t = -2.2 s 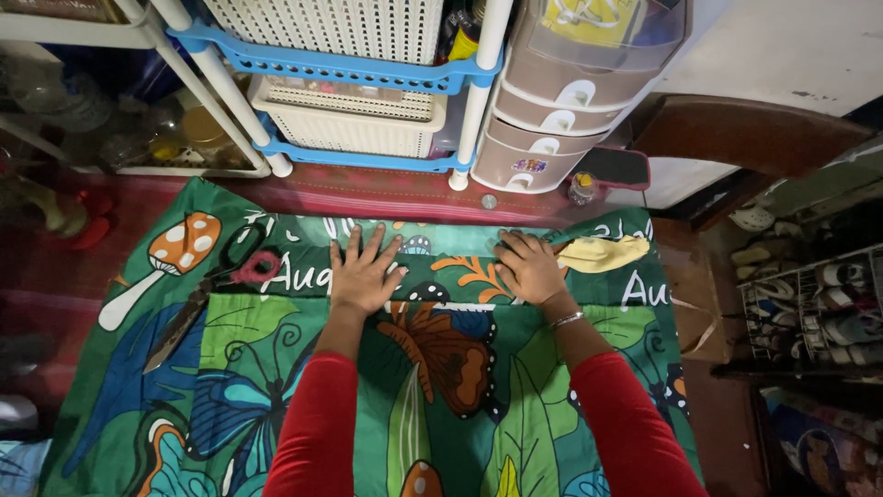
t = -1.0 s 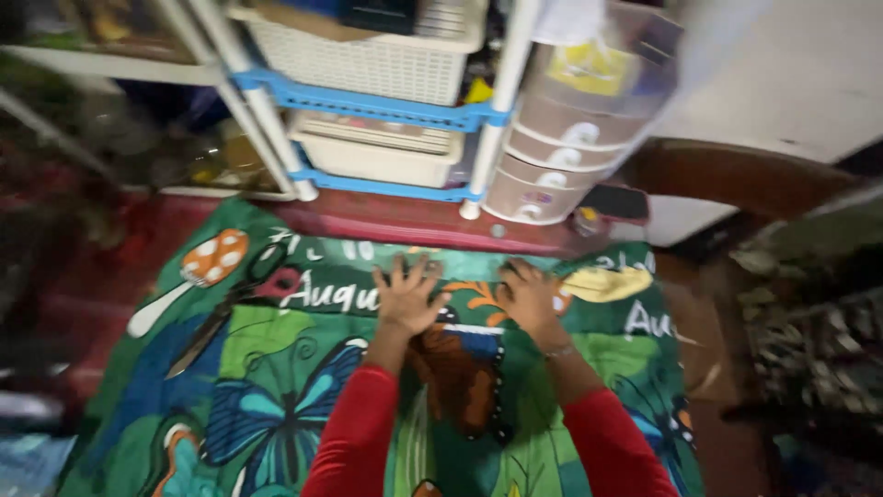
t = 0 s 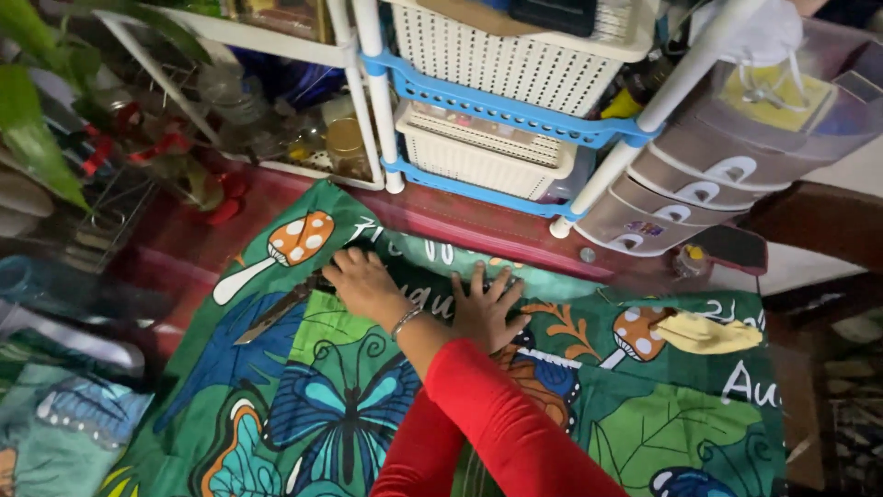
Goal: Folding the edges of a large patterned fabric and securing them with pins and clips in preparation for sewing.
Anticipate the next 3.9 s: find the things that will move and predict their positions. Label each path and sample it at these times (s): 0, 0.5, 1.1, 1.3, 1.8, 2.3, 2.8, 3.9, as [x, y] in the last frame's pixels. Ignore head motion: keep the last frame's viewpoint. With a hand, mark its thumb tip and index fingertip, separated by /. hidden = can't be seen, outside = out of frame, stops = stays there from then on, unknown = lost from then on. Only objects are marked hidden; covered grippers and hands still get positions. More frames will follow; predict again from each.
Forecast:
scissors with black and pink handles: [312, 286] [314, 285] [527, 282] [552, 264] [547, 282] stops
left hand: [528, 313]/[523, 281] [528, 317]/[524, 285] [526, 319]/[501, 290] [526, 325]/[503, 286] [495, 303]/[491, 288] [495, 368]/[491, 354] [488, 361]/[485, 357] [482, 362]/[472, 354]
right hand: [340, 289]/[327, 273] [342, 296]/[325, 278] [539, 310]/[534, 278] [576, 291]/[570, 266] [569, 330]/[567, 311] [580, 395]/[584, 370] [580, 382]/[580, 379] [587, 391]/[600, 382]

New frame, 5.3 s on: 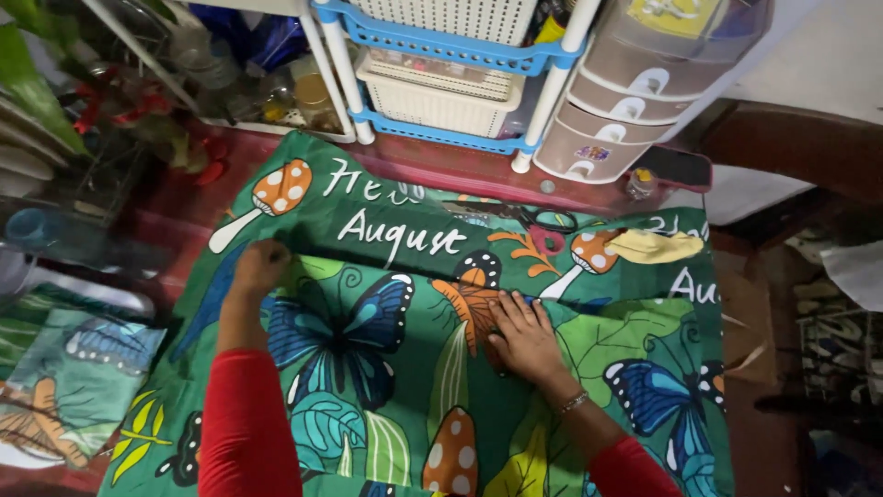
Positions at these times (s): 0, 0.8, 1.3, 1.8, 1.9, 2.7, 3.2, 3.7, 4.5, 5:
smaller rectangular green butterfly-print fabric piece: [462, 376] [478, 384] stops
left hand: [293, 252]/[291, 249] [482, 323]/[479, 286] [486, 323]/[485, 285] [486, 322]/[484, 284] [485, 322]/[483, 284] [479, 319]/[475, 284] [280, 427]/[250, 407] [245, 470]/[224, 442] [250, 477]/[224, 442] [219, 485]/[188, 463]
right hand: [489, 338]/[490, 302] [504, 331]/[504, 304] [678, 317]/[684, 305] [697, 320]/[697, 315] [697, 321]/[697, 318] [628, 344]/[649, 314] [637, 480]/[654, 447] outside outside outside

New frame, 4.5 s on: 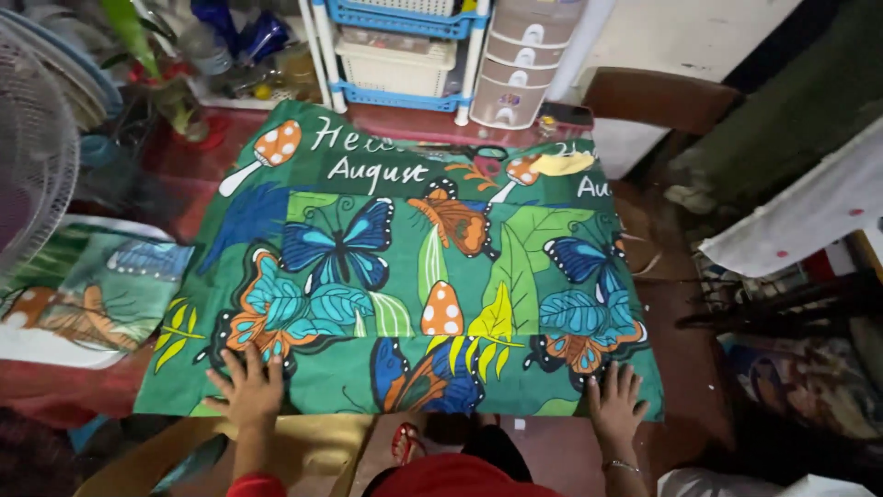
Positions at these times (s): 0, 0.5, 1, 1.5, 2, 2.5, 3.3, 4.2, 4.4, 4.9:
left hand: [276, 351]/[246, 339] [250, 360]/[216, 357] [257, 376]/[233, 372] [299, 387]/[263, 379] [361, 336]/[348, 307] [383, 295]/[374, 273] [332, 317]/[327, 309] [268, 326]/[261, 334] [263, 333]/[252, 334] [293, 326]/[261, 314]
right hand: [589, 375]/[616, 356] [590, 376]/[615, 356] [592, 378]/[617, 360] [592, 377]/[616, 358] [585, 334]/[596, 307] [534, 277]/[528, 255] [484, 306]/[490, 273] [467, 343]/[465, 303] [466, 345]/[464, 304] [531, 354]/[548, 322]

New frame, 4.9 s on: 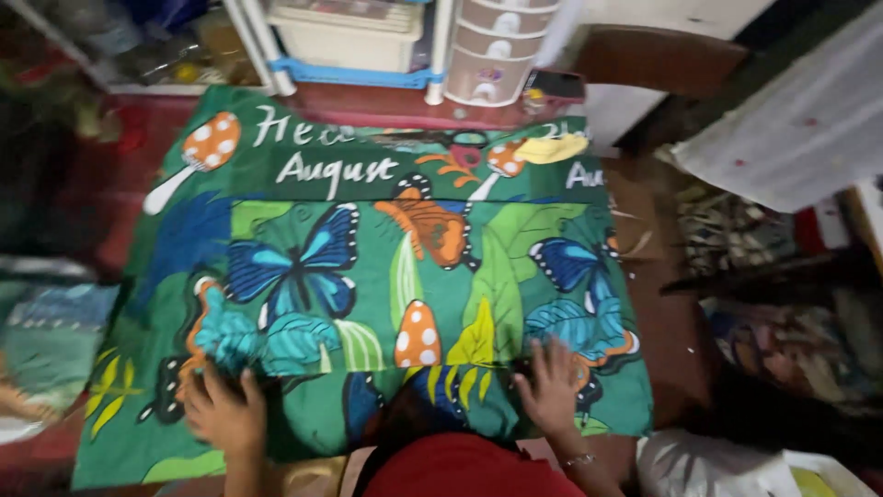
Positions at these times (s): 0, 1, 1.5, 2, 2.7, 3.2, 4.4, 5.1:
left hand: [247, 369]/[208, 361] [271, 380]/[224, 361] unknown
right hand: [516, 373]/[534, 338] [567, 377]/[592, 346] [644, 395]/[643, 394] [651, 395]/[650, 400] [530, 339]/[545, 306] [526, 345]/[539, 308] [445, 357]/[440, 345] [446, 363]/[431, 345]

